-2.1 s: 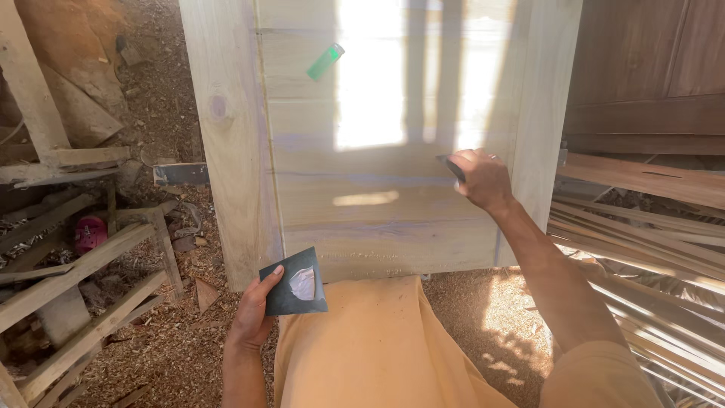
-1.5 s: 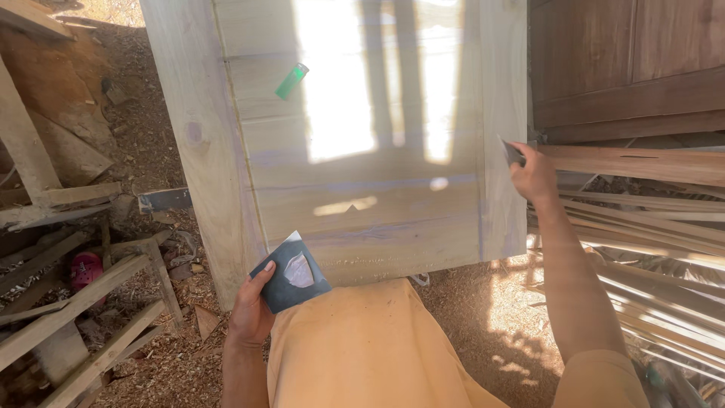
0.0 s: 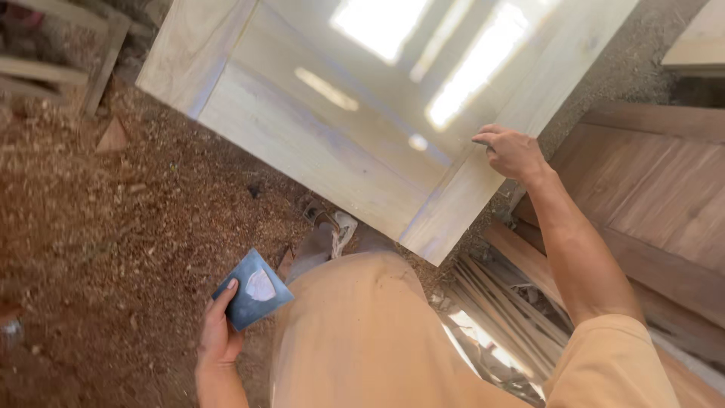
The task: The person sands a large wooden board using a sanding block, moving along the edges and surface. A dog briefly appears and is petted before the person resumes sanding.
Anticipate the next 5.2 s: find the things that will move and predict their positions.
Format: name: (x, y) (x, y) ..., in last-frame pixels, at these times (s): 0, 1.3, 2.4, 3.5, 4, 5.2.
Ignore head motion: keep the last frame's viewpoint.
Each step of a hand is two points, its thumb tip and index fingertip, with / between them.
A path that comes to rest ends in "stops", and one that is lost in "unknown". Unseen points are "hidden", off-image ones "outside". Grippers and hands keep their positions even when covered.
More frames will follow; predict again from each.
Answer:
square metal scraper plate with a blob of putty: (253, 291) (336, 340) (358, 333) (363, 338) (365, 344) (445, 303)
plain gray metal scraper blade: (483, 142) (508, 124) (506, 123) (478, 167) (477, 168) (486, 304)
left hand: (231, 281)/(243, 274) (316, 339)/(319, 324) (339, 334)/(345, 320) (344, 340)/(348, 327) (346, 344)/(352, 332) (433, 283)/(443, 282)
right hand: (495, 148)/(478, 140) (511, 125)/(498, 128) (524, 148)/(497, 133) (491, 184)/(467, 174) (492, 182)/(465, 170) (513, 333)/(480, 326)

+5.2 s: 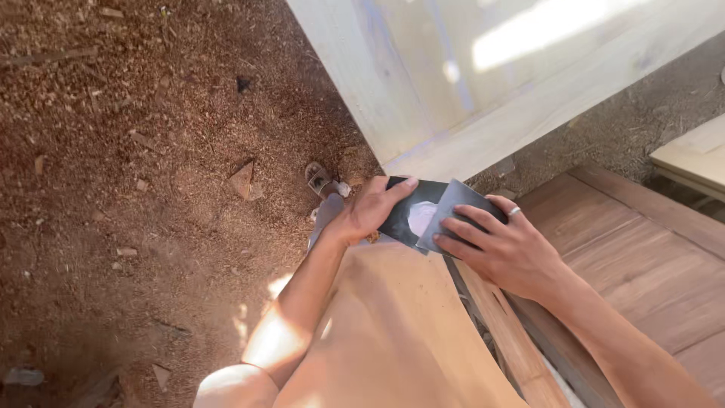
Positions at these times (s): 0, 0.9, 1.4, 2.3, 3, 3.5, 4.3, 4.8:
square metal scraper plate with a blob of putty: (412, 213) (356, 242) (370, 246) (387, 243) (411, 221) (420, 218) (430, 209) (435, 207)
plain gray metal scraper blade: (459, 218) (488, 130) (499, 132) (552, 90) (586, 70) (610, 54) (613, 55) (620, 45)
left hand: (413, 183)/(417, 196) (334, 230)/(345, 227) (347, 232)/(358, 229) (363, 229)/(374, 225) (388, 206)/(399, 205) (399, 201)/(408, 203) (410, 190)/(418, 190) (414, 188)/(424, 192)
right hand: (472, 257)/(445, 236) (486, 154)/(475, 129) (500, 151)/(484, 128) (555, 112)/(543, 90) (592, 80)/(580, 66) (609, 76)/(598, 57) (625, 68)/(608, 49) (623, 72)/(608, 48)

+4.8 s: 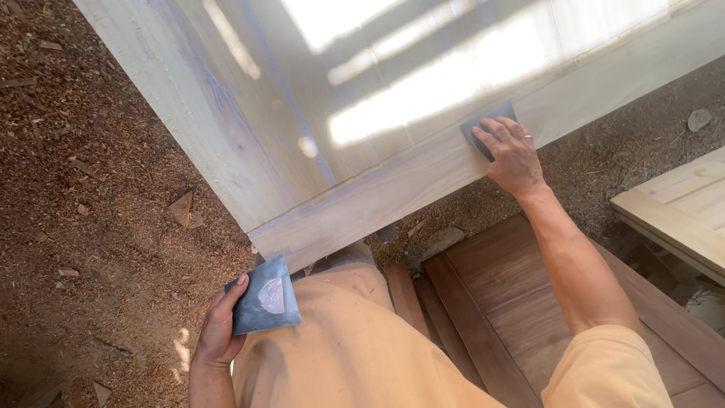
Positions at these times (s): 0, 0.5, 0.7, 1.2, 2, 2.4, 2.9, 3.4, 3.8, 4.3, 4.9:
square metal scraper plate with a blob of putty: (265, 297) (266, 305) (278, 306) (366, 324) (618, 217) (551, 204) (400, 218) (396, 234) (397, 235) (407, 232) (427, 224)
plain gray metal scraper blade: (488, 128) (459, 142) (439, 177) (397, 390) (619, 257) (639, 198) (520, 123) (506, 124) (524, 111) (557, 98) (578, 85)
left hand: (241, 278)/(257, 279) (240, 293)/(256, 288) (250, 296)/(267, 286) (345, 316)/(356, 291) (594, 188)/(605, 192) (556, 166)/(553, 185) (375, 205)/(388, 201) (373, 224)/(382, 220) (375, 224)/(379, 217) (385, 218)/(391, 214) (407, 208)/(413, 205)
right hand: (494, 155)/(476, 130) (466, 151)/(459, 140) (449, 183)/(436, 175) (402, 390)/outside (626, 155)/(567, 172) (674, 227)/(650, 214) (527, 136)/(504, 124) (513, 141)/(493, 121) (532, 129)/(514, 106) (567, 111)/(547, 87) (588, 103)/(569, 77)

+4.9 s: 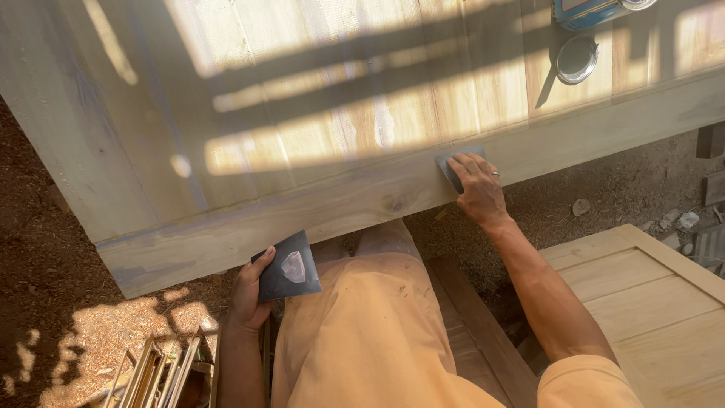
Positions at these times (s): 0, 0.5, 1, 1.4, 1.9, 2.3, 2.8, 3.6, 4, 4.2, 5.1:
square metal scraper plate with a blob of putty: (288, 267) (297, 267) (298, 270) (327, 259) (388, 216) (457, 175) (476, 186) (436, 237) (435, 238) (438, 239) (444, 240)
plain gray metal scraper blade: (459, 165) (459, 163) (479, 163) (501, 156) (527, 153) (553, 157) (527, 203) (542, 141) stops
left hand: (269, 248)/(280, 246) (280, 249)/(290, 247) (281, 249)/(290, 246) (311, 240)/(320, 234) (373, 192)/(384, 196) (450, 147)/(452, 164) (465, 155)/(471, 168) (418, 218)/(429, 224) (418, 219)/(429, 226) (420, 217)/(431, 224) (427, 221)/(436, 228)
right hand: (465, 184)/(452, 157) (466, 185)/(453, 157) (486, 173)/(473, 149) (509, 169)/(496, 145) (539, 167)/(526, 142) (562, 177)/(549, 152) (538, 230)/(515, 211) (540, 155)/(536, 133) (530, 157)/(530, 130) stops

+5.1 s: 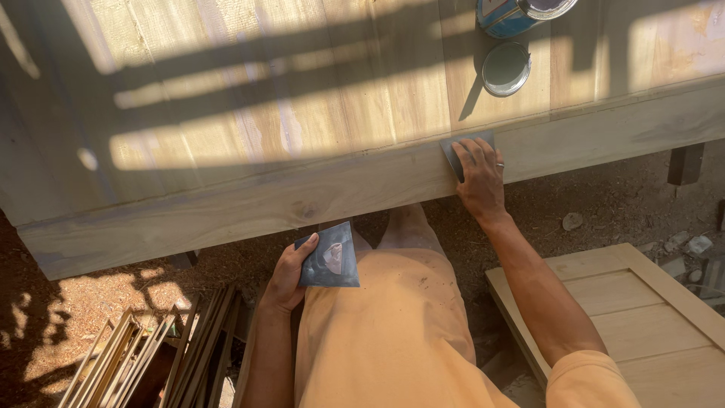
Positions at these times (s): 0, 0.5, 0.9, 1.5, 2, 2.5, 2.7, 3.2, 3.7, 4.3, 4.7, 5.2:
square metal scraper plate with a blob of putty: (330, 257) (328, 260) (327, 262) (351, 259) (392, 249) (416, 249) (423, 248) (426, 242) (426, 249) (422, 252) (399, 222) (541, 194)
plain gray metal scraper blade: (467, 153) (457, 156) (477, 158) (526, 144) (550, 142) (552, 137) (560, 130) (568, 128) (514, 144) (498, 142) (447, 178) (596, 196)
left hand: (313, 236)/(324, 244) (313, 237)/(325, 246) (310, 243)/(322, 253) (334, 237)/(345, 246) (377, 228)/(388, 238) (404, 227)/(416, 237) (407, 225)/(418, 234) (412, 224)/(422, 239) (410, 227)/(420, 237) (405, 232)/(417, 239) (380, 199)/(391, 204) (546, 152)/(536, 187)
right hand: (457, 173)/(456, 144) (459, 178)/(451, 146) (479, 183)/(471, 154) (532, 162)/(521, 131) (553, 158)/(541, 132) (553, 155)/(546, 124) (555, 158)/(551, 127) (568, 154)/(558, 126) (520, 153)/(518, 134) (502, 153)/(504, 137) (458, 183)/(449, 170) (606, 233)/(585, 204)

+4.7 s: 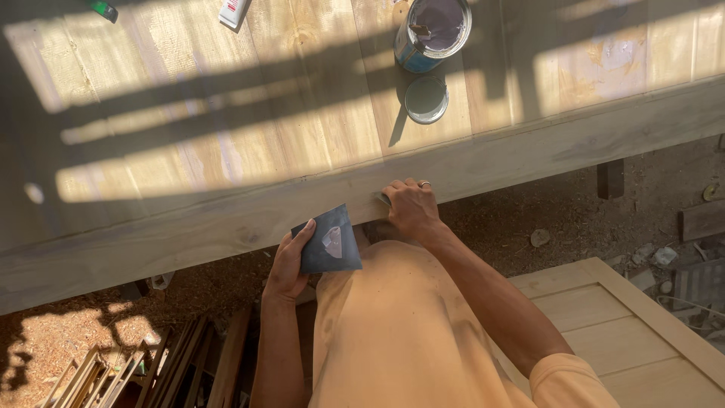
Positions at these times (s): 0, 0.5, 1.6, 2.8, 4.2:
square metal scraper plate with a blob of putty: (328, 241) (451, 210) (415, 231) (438, 239) (443, 203)
plain gray metal scraper blade: (384, 198) (498, 210) (507, 157) (574, 132) (582, 128)
left hand: (308, 220)/(321, 224) (449, 171)/(448, 204) (389, 212)/(403, 219) (412, 224)/(427, 231) (425, 186)/(434, 188)
right hand: (394, 202)/(385, 191) (511, 245)/(487, 217) (507, 174)/(498, 149) (575, 155)/(569, 129) (589, 138)/(587, 123)

